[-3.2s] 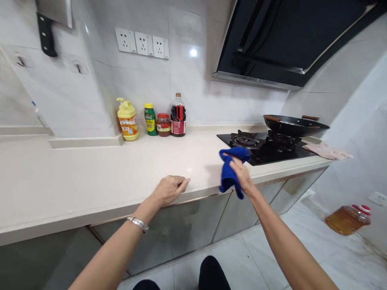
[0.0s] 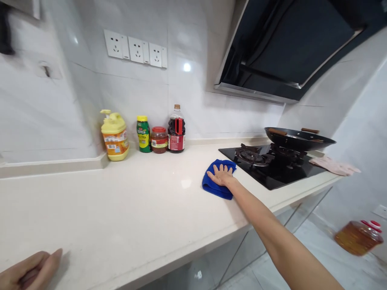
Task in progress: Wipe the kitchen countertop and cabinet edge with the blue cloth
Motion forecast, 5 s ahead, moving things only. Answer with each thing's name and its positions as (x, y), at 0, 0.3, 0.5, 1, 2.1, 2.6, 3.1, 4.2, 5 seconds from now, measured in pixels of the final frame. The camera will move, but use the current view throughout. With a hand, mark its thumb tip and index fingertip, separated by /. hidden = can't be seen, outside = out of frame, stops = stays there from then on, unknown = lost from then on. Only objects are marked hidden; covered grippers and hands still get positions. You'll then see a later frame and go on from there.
blue cloth: (218, 179) (197, 175) (177, 177) (156, 201) (215, 198) (179, 174) (154, 173) (159, 222) (154, 224)
right hand: (208, 172)/(215, 166) (184, 169)/(194, 163) (165, 173)/(174, 165) (133, 206)/(140, 186) (199, 193)/(199, 181) (166, 169)/(174, 162) (139, 172)/(145, 164) (168, 201)/(162, 200) (186, 180)/(184, 184)

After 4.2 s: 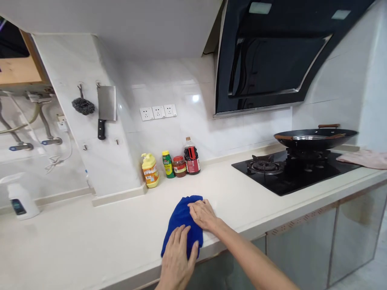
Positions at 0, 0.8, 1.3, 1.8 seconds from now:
left hand: (192, 243)/(190, 228) (175, 230)/(173, 220) (181, 241)/(187, 222) (175, 226)/(179, 218)
right hand: (189, 210)/(185, 211) (202, 194)/(201, 198) (200, 197)/(199, 196) (207, 195)/(202, 187)

